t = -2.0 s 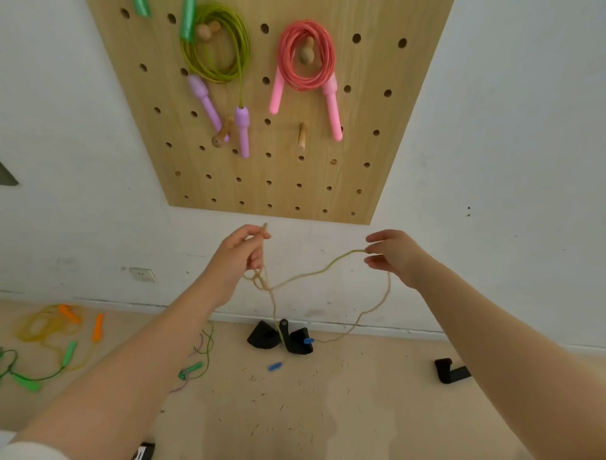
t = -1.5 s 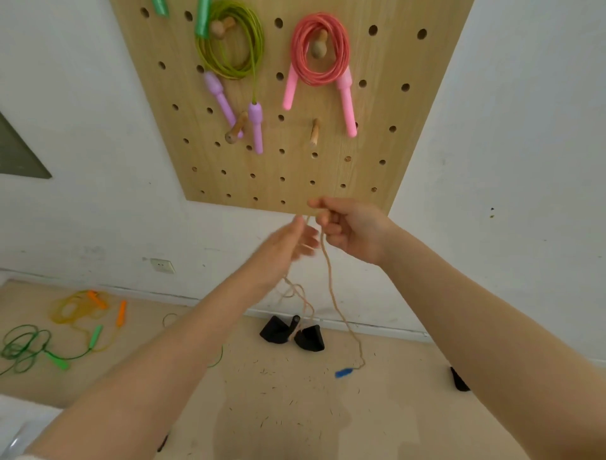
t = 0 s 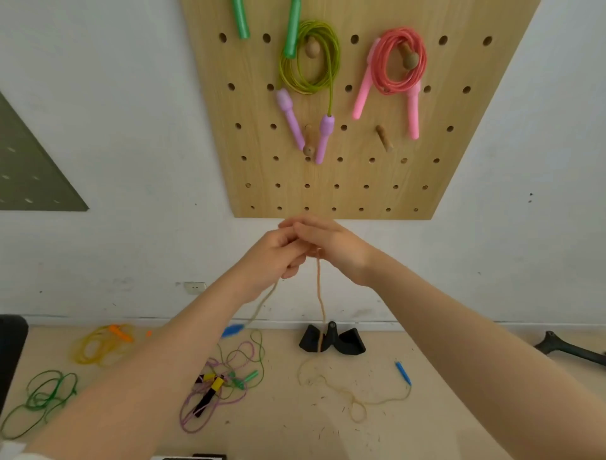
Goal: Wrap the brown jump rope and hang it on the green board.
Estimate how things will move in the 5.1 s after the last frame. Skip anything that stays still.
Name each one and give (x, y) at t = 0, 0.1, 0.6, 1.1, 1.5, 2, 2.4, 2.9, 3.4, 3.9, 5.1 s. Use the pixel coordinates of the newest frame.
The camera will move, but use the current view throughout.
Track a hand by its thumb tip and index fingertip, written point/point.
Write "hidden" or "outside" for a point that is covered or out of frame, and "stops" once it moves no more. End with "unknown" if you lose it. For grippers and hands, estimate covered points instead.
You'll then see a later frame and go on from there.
brown jump rope with blue handles: (320, 294) (305, 291) (334, 246) (323, 261) (338, 253) (262, 220) (270, 278) (271, 265) (209, 297) (213, 285) (234, 277)
left hand: (308, 236)/(315, 251) (289, 235)/(297, 251) (241, 232)/(223, 252) (234, 204)/(239, 215) (302, 233)/(314, 242) (209, 187)/(234, 165) (244, 220)/(248, 207) (252, 223)/(275, 242) (154, 215)/(165, 203) (200, 224)/(207, 201) (206, 247)/(195, 275)
right hand: (289, 230)/(279, 236) (285, 232)/(284, 245) (347, 198)/(347, 214) (354, 262)/(352, 272) (306, 215)/(305, 222) (315, 240)/(323, 248) (266, 291)/(274, 285) (290, 241)/(316, 238) (232, 321)/(235, 332) (219, 272)/(222, 274) (248, 231)/(249, 231)

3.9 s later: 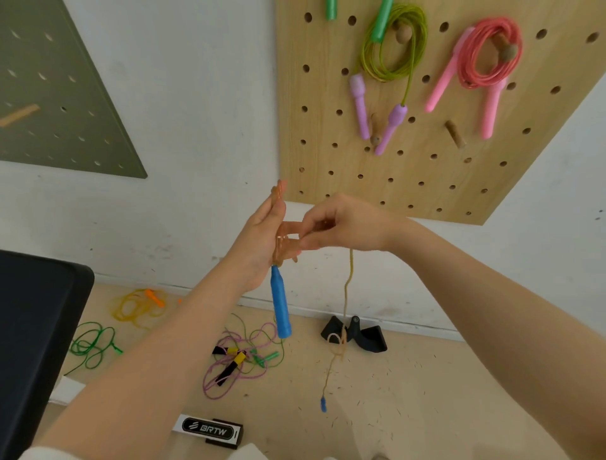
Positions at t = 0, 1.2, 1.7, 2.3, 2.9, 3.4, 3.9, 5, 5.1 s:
brown jump rope with blue handles: (289, 258) (310, 253) (309, 259) (300, 226) (315, 260) (394, 259) (370, 269) (466, 284) (476, 278)
left hand: (281, 198)/(287, 177) (286, 221)/(277, 246) (303, 205)/(273, 234) (256, 172)/(282, 162) (322, 227)/(343, 214) (385, 215)/(370, 240) (326, 227)/(338, 238) (451, 236)/(470, 259) (444, 237)/(465, 255)
right hand: (299, 245)/(301, 248) (326, 210)/(329, 210) (303, 245)/(294, 211) (333, 223)/(325, 235) (317, 261)/(320, 263) (419, 211)/(422, 220) (423, 319)/(395, 308) (461, 260)/(457, 258) (469, 254)/(479, 261)

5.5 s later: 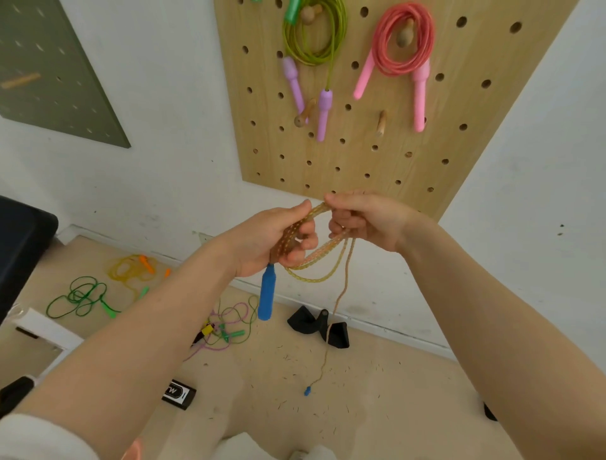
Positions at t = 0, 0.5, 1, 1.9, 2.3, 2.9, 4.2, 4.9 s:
brown jump rope with blue handles: (309, 248) (295, 235) (238, 229) (295, 236) (301, 238) (277, 232) (304, 230) (283, 221)
left hand: (314, 201)/(304, 231) (256, 182)/(261, 216) (211, 184)/(227, 177) (266, 179)/(270, 215) (286, 202)/(305, 208) (285, 195)/(285, 181) (284, 181)/(319, 195) (294, 206)/(300, 219)
right hand: (323, 199)/(352, 214) (311, 199)/(297, 209) (329, 265)/(326, 278) (304, 221)/(303, 222) (320, 202)/(308, 210) (298, 265)/(312, 279) (319, 214)/(303, 222) (283, 258)/(292, 266)

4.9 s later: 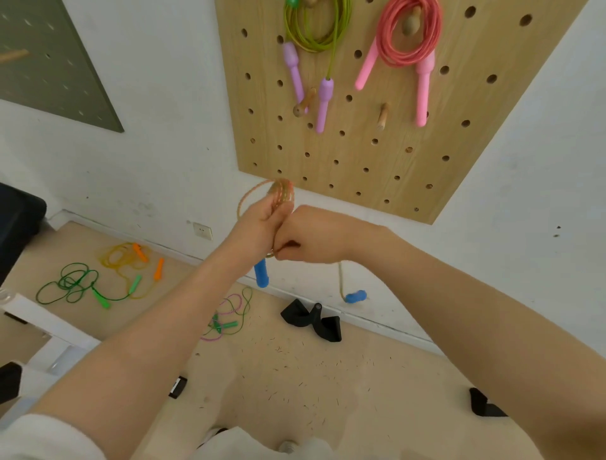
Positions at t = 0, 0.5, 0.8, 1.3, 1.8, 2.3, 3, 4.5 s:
brown jump rope with blue handles: (277, 213) (297, 222) (293, 235) (265, 211) (208, 203) (162, 182) (146, 150) (51, 86)
left hand: (289, 198)/(296, 211) (275, 173)/(275, 209) (268, 174)/(276, 218) (223, 164)/(244, 178) (195, 160)/(204, 154) (114, 126)/(126, 135) (112, 105)/(112, 110) (2, 59)/(1, 54)
right hand: (277, 252)/(285, 260) (303, 172)/(288, 171) (297, 210)/(294, 211) (299, 209)/(293, 216) (223, 212)/(223, 221) (128, 161)/(144, 163) (122, 105)/(115, 109) (11, 47)/(9, 46)

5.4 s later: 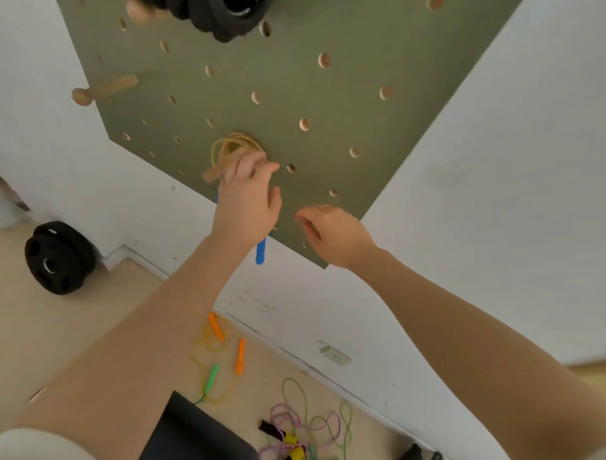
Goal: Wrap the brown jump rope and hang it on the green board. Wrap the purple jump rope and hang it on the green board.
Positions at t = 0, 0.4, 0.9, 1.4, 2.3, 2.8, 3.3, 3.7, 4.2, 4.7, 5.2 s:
brown jump rope with blue handles: (237, 156) (259, 189) stops
purple jump rope with black and yellow handles: (294, 434) (294, 434) (294, 434) (294, 434) (329, 447) (422, 442) outside outside outside outside outside
left hand: (271, 189)/(271, 170) (383, 331)/(372, 311) outside/(356, 450) outside (327, 434)/(335, 428) (405, 429)/(420, 429) outside outside outside outside outside
right hand: (306, 218)/(298, 219) (413, 359)/(396, 349) (414, 458)/(404, 452) outside/(322, 458) (352, 449)/(361, 449) outside outside outside outside outside outside

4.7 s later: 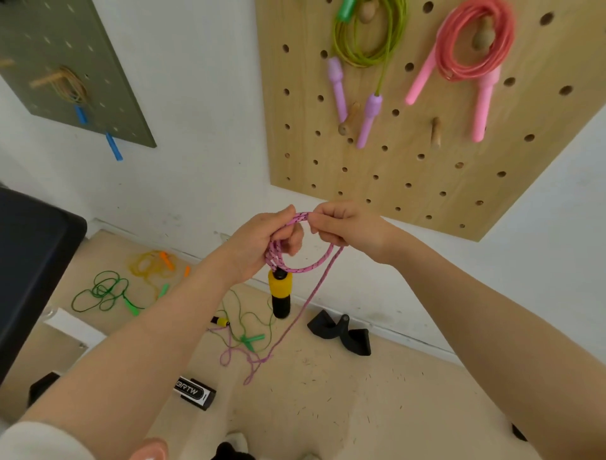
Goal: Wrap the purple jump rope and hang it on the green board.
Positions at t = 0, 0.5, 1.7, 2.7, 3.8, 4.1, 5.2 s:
purple jump rope with black and yellow handles: (295, 261) (179, 235) (96, 195) outside (180, 183) (176, 183) (118, 173)
left hand: (294, 208)/(295, 246) (256, 205)/(268, 228) (187, 173)/(198, 180) (168, 168)/(147, 199) (234, 169)/(247, 183) (251, 183)/(267, 203) (237, 178)/(243, 191)
right hand: (306, 219)/(311, 236) (262, 206)/(274, 225) (239, 238)/(244, 249) (203, 178)/(219, 191) (268, 244)/(275, 253) (244, 195)/(258, 191) (218, 222)/(229, 231)

